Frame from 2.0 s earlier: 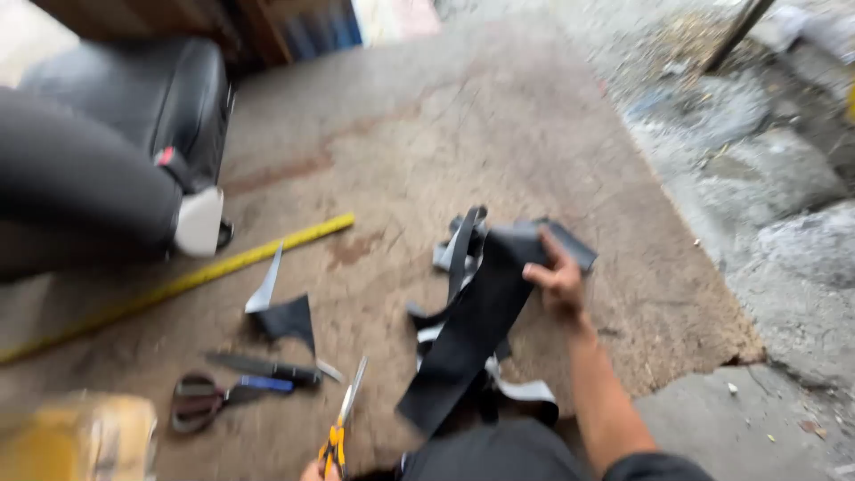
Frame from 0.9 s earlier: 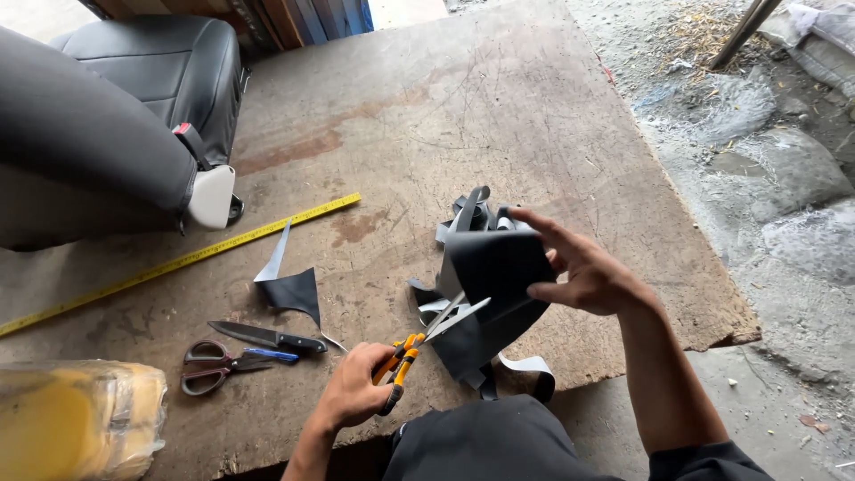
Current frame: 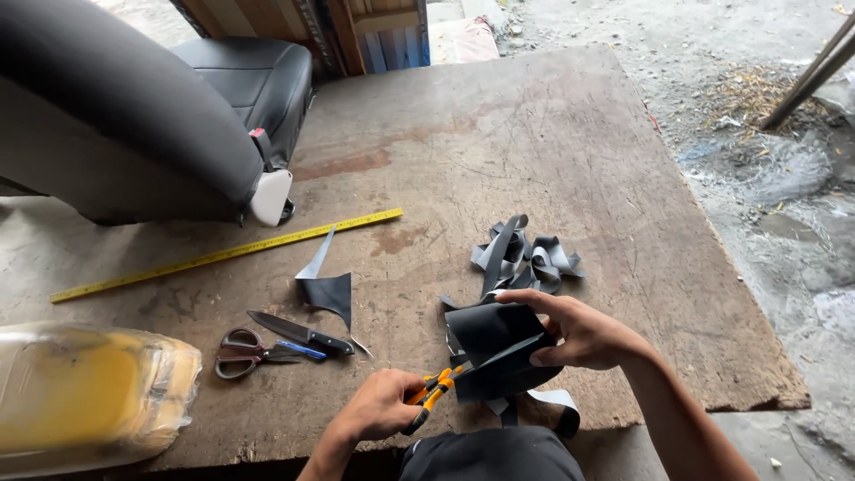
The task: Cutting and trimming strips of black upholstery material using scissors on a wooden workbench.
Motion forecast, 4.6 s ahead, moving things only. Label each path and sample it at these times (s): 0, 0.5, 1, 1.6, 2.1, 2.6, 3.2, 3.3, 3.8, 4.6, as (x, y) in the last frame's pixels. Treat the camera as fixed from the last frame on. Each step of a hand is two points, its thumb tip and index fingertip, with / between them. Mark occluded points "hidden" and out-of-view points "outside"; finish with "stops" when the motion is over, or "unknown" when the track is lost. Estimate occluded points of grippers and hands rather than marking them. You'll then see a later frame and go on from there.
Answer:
yellow-handled scissors: (446, 378) (446, 378) (447, 388) (442, 338) (474, 295) (426, 227) (452, 327) (470, 349) (480, 351) (481, 356)
long black vinyl strip with grey backing: (497, 345) (493, 342) (480, 336) (486, 338) (495, 341) (482, 302) (499, 274) (500, 266) (498, 251) (490, 275)
left hand: (415, 412)/(402, 407) (419, 408)/(409, 410) (422, 418)/(406, 423) (458, 376)/(449, 367) (489, 330)/(476, 308) (460, 265)/(447, 254) (482, 361)/(468, 354) (495, 394)/(481, 381) (491, 393)/(483, 383) (484, 400)/(481, 398)
right hand: (534, 359)/(496, 302) (516, 353)/(489, 304) (512, 362)/(483, 292) (503, 345)/(494, 275) (505, 335)/(501, 275) (486, 359)/(487, 348) (524, 310)/(519, 291) (527, 293)/(525, 268) (509, 269)/(507, 226) (501, 306)/(518, 244)

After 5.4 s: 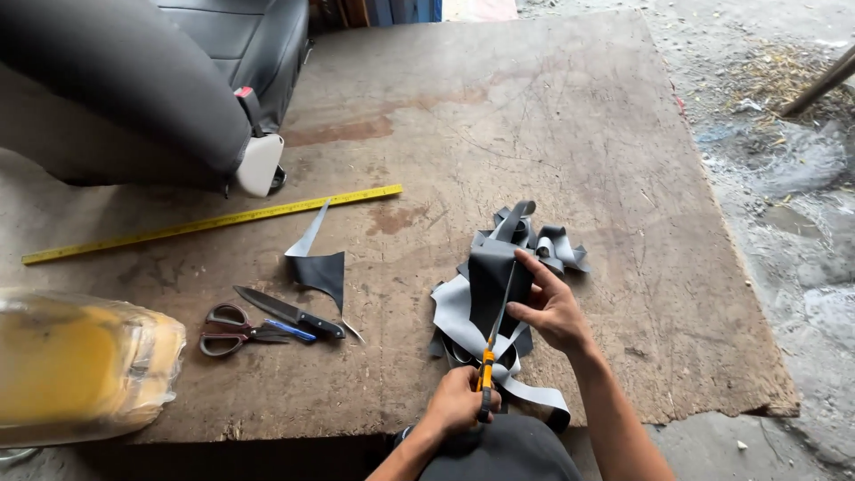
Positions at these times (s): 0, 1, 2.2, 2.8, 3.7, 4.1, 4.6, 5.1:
long black vinyl strip with grey backing: (497, 283) (495, 286) (496, 279) (501, 283) (496, 282) (501, 293) (495, 305) (536, 271)
right hand: (509, 308)/(519, 251) (508, 314)/(521, 251) (513, 306)/(522, 256) (516, 300)/(529, 249) (517, 298)/(534, 249) (513, 308)/(528, 254) (499, 304)/(520, 274) (565, 231)/(563, 219)

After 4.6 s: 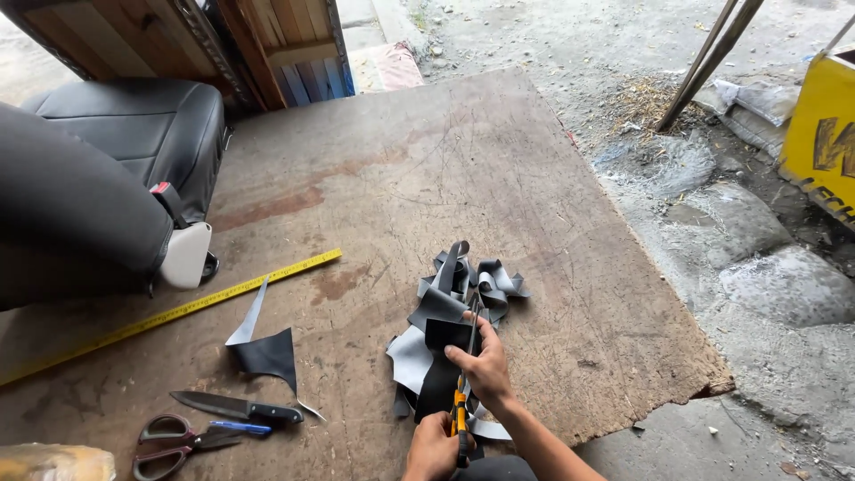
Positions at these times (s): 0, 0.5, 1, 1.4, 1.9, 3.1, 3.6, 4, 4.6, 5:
long black vinyl strip with grey backing: (445, 350) (473, 308) (466, 293) (469, 300) (458, 306) (441, 314) (446, 319) (448, 323) (446, 323) (452, 328)
right hand: (448, 347)/(462, 314) (490, 266)/(486, 256) (474, 310)/(460, 307) (469, 319)/(475, 273) (464, 333)/(471, 282) (453, 352)/(455, 298) (454, 349)/(453, 301) (455, 345)/(458, 295) (453, 350)/(455, 302) (459, 344)/(464, 295)

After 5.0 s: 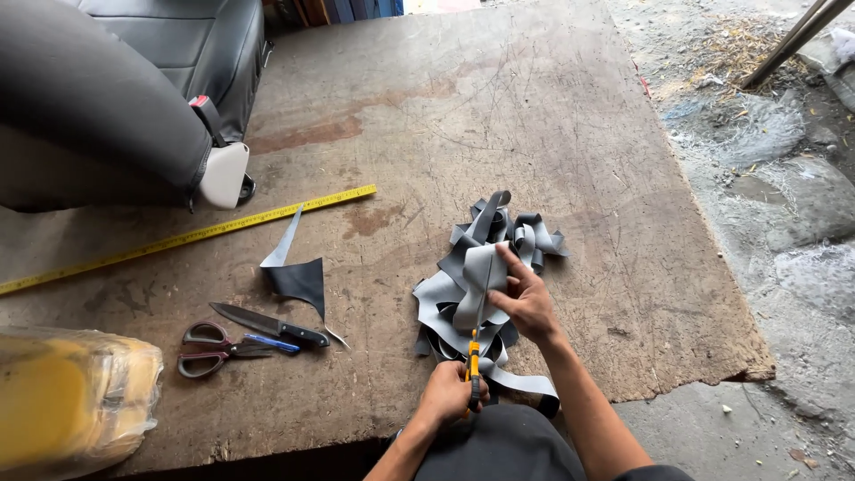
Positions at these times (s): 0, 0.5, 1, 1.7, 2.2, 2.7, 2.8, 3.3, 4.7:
yellow-handled scissors: (474, 345) (474, 345) (474, 347) (469, 347) (476, 350) (434, 346) (407, 307) (425, 262) (370, 343)
long black vinyl strip with grey backing: (482, 278) (480, 280) (486, 274) (474, 288) (478, 310) (530, 272) (522, 289) (510, 305) hidden
wide black vinyl piece with grey backing: (441, 306) (441, 306) (441, 306) (441, 306) (441, 306) (441, 306) (441, 306) (463, 300) (384, 318)
left hand: (482, 389)/(481, 390) (484, 386)/(481, 385) (485, 387)/(480, 387) (477, 389)/(477, 385) (480, 390)/(478, 391) (439, 369)/(430, 368) (430, 335)/(414, 333) (450, 299)/(441, 289) (406, 355)/(381, 369)
right hand: (488, 294)/(500, 246) (486, 297)/(490, 256) (487, 295)/(501, 244) (479, 310)/(490, 259) (466, 318)/(484, 285) (567, 253)/(586, 231) (549, 266)/(566, 242) (503, 327)/(522, 288) (477, 352)/(478, 331)

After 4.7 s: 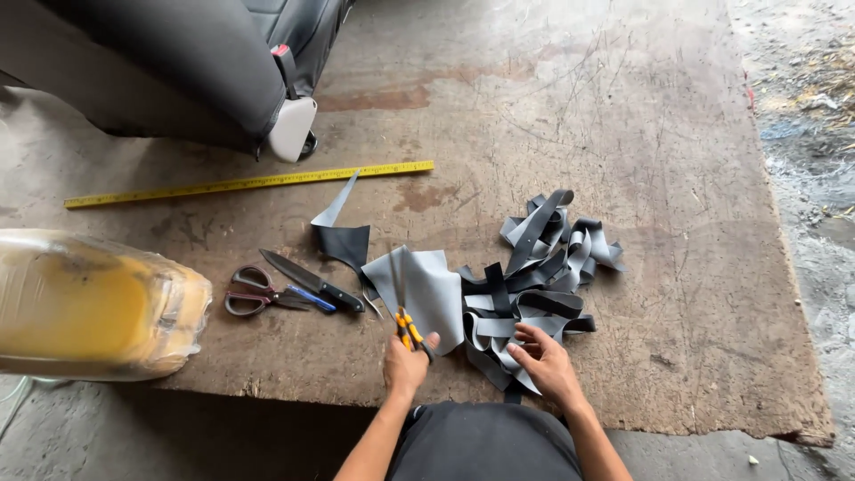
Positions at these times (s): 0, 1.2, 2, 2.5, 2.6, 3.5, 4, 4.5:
yellow-handled scissors: (402, 315) (443, 282) (453, 311) (469, 328) (470, 328) (493, 350) (512, 343) (510, 340)
wide black vinyl piece with grey backing: (421, 294) (524, 350) (533, 291) (529, 272) (528, 270) (575, 246) (561, 272) (553, 275)
left hand: (435, 335)/(408, 343) (482, 360)/(486, 343) (485, 350)/(475, 345) (495, 362)/(485, 366) (495, 363)/(485, 367) (504, 405)/(495, 382) (516, 393)/(504, 382) (516, 390)/(511, 379)
right hand: (510, 348)/(514, 327) (525, 364)/(526, 310) (566, 293)/(573, 285) (511, 319)/(522, 275) (514, 314)/(518, 277) (589, 257)/(604, 213) (554, 288)/(584, 234) (545, 306)/(579, 246)

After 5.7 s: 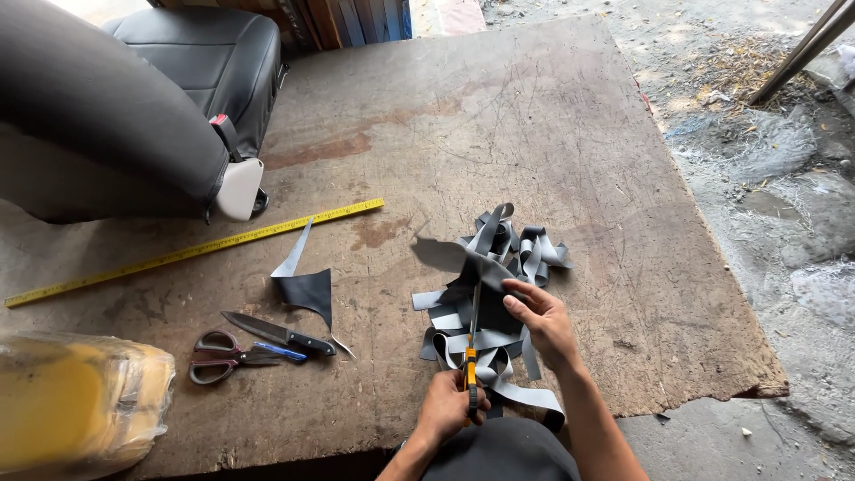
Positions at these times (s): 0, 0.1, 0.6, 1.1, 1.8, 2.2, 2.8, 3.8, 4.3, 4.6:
yellow-handled scissors: (470, 353) (470, 354) (442, 366) (428, 357) (400, 349) (437, 363) (464, 372) (477, 356) (480, 367) (483, 366)
wide black vinyl piece with grey backing: (481, 274) (488, 278) (522, 350) (517, 361) (526, 325) (502, 314) (500, 314) (491, 253) (493, 258) (503, 261)
left hand: (483, 398)/(480, 393) (476, 401)/(474, 396) (415, 386)/(416, 390) (397, 383)/(397, 381) (386, 389)/(386, 380) (441, 409)/(440, 385) (467, 424)/(470, 400) (483, 407)/(484, 388) (483, 414)/(483, 406) (487, 415)/(488, 405)
right hand: (508, 303)/(507, 280) (520, 301)/(537, 261) (532, 354)/(542, 341) (521, 343)/(522, 325) (556, 281)/(562, 290) (541, 288)/(533, 267) (514, 305)/(506, 287) (501, 302)/(520, 236) (510, 292)/(522, 247) (507, 314)/(529, 243)

